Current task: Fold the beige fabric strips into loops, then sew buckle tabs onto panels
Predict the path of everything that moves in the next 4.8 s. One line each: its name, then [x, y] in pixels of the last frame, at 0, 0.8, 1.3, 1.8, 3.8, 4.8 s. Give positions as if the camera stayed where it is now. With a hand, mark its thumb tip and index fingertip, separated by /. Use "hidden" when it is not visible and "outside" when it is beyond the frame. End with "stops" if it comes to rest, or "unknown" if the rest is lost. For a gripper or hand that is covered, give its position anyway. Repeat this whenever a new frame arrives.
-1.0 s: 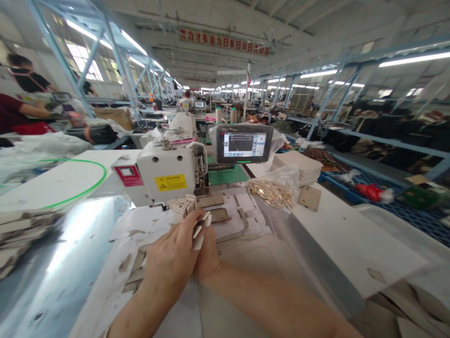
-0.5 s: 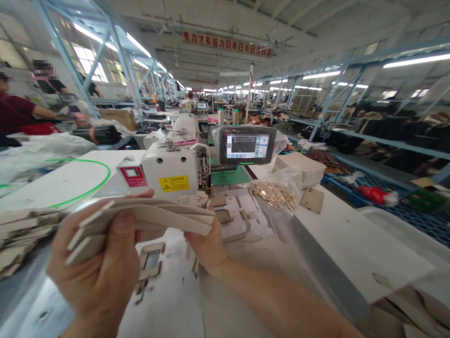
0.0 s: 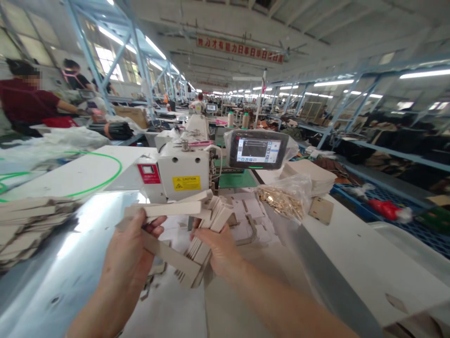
bundle of beige fabric strips: [205, 235] [216, 232] [207, 238] [208, 245] outside [60, 206]
left hand: [145, 211]/[145, 208] [184, 229]/[176, 225] [177, 214]/[185, 210] [210, 322]/[226, 311] outside unknown
right hand: [191, 233]/[195, 224] [208, 213]/[214, 209] [190, 239]/[194, 226] [203, 230]/[193, 233] [171, 279]/[169, 252] [188, 274]/[182, 272]

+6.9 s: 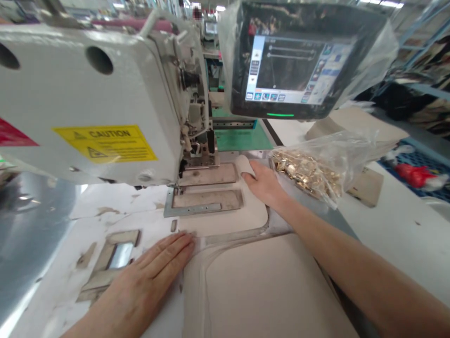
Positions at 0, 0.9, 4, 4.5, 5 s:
gold metal buckle: hidden hidden hidden [253, 182] [234, 192]
left hand: [160, 273]/[192, 249] [175, 271]/[191, 245] outside unknown
right hand: [243, 173]/[243, 170] [254, 250]/[249, 213] unknown

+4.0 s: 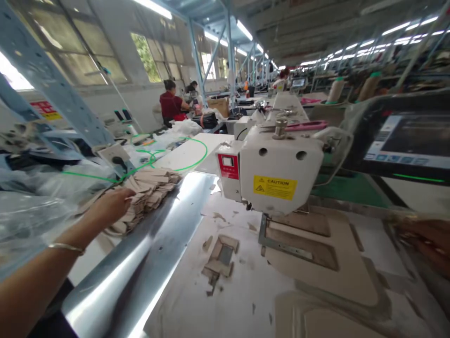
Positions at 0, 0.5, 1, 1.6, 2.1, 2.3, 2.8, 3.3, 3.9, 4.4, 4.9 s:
beige fabric strip: hidden hidden [276, 249] [319, 246] [307, 240] [311, 242] [321, 258] [318, 265] [321, 286] [322, 281] [299, 294]
gold metal buckle: hidden [371, 242] [342, 244] [350, 254] [342, 254] [345, 256] [351, 269] [346, 267] [340, 265] [344, 267] [354, 251]

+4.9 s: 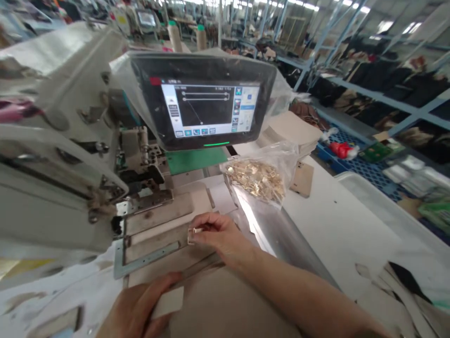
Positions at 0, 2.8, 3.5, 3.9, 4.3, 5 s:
beige fabric strip: [167, 302] outside [203, 254] [167, 258] [177, 259] [165, 260]
gold metal buckle: [192, 236] [222, 236] [201, 246] [184, 255] [194, 254] [194, 241]
left hand: [168, 311]/[176, 279] outside [209, 259]/[211, 249] [179, 261]/[173, 263] [165, 275]/[161, 276] [133, 306]/[138, 273]
right hand: [191, 237]/[194, 227] [213, 224]/[201, 218] [197, 230]/[192, 236] [186, 265]/[183, 269] [191, 248]/[187, 253] [193, 245]/[191, 249]

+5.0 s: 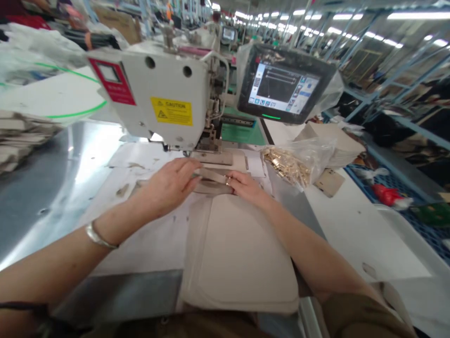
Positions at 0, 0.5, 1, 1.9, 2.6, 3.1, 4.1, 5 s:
beige fabric strip: [212, 176] [206, 177] [207, 172] [206, 173] [212, 167] [214, 166] [212, 165] [208, 163]
gold metal buckle: [229, 179] [228, 183] [231, 184] [228, 185] [234, 171] [233, 167] [238, 164] [230, 162]
left hand: [198, 179]/[202, 168] [146, 201]/[155, 193] [128, 200]/[138, 188] [131, 194]/[140, 183] [201, 197]/[206, 176] [208, 187]/[202, 169] [221, 183]/[223, 169] [222, 179]/[225, 165]
right hand: [228, 181]/[224, 185] [224, 183]/[226, 186] [225, 181]/[229, 183] [225, 181]/[228, 184] [229, 168]/[234, 172] [228, 165]/[235, 168] [231, 167]/[235, 165] [229, 163]/[234, 163]

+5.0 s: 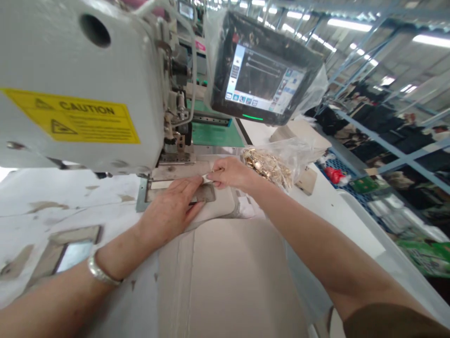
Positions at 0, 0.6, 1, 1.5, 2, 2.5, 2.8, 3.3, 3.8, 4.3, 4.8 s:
beige fabric strip: [179, 183] [181, 183] [180, 183] [182, 184] [182, 184] [185, 184] [171, 184] [135, 187] [139, 181] [173, 179] [183, 178]
gold metal buckle: [210, 177] [213, 178] [212, 178] [215, 179] [215, 179] [215, 181] [201, 181] hidden hidden hidden [213, 176]
left hand: [202, 201]/[203, 181] [203, 201]/[203, 183] [205, 202]/[206, 183] [201, 202]/[203, 185] [166, 208]/[162, 191] [166, 208]/[161, 196] [154, 209]/[146, 194] [117, 217]/[108, 198] [122, 208]/[113, 189] [135, 215]/[137, 197] [154, 236]/[159, 229]
right hand: [208, 177]/[214, 179] [207, 179]/[218, 176] [208, 179]/[217, 178] [209, 182]/[215, 184] [210, 182]/[214, 183] [215, 184]/[217, 185] [203, 186]/[205, 188] [172, 189]/[173, 192] [173, 183]/[175, 184] [201, 180]/[204, 179] [211, 178]/[214, 178]

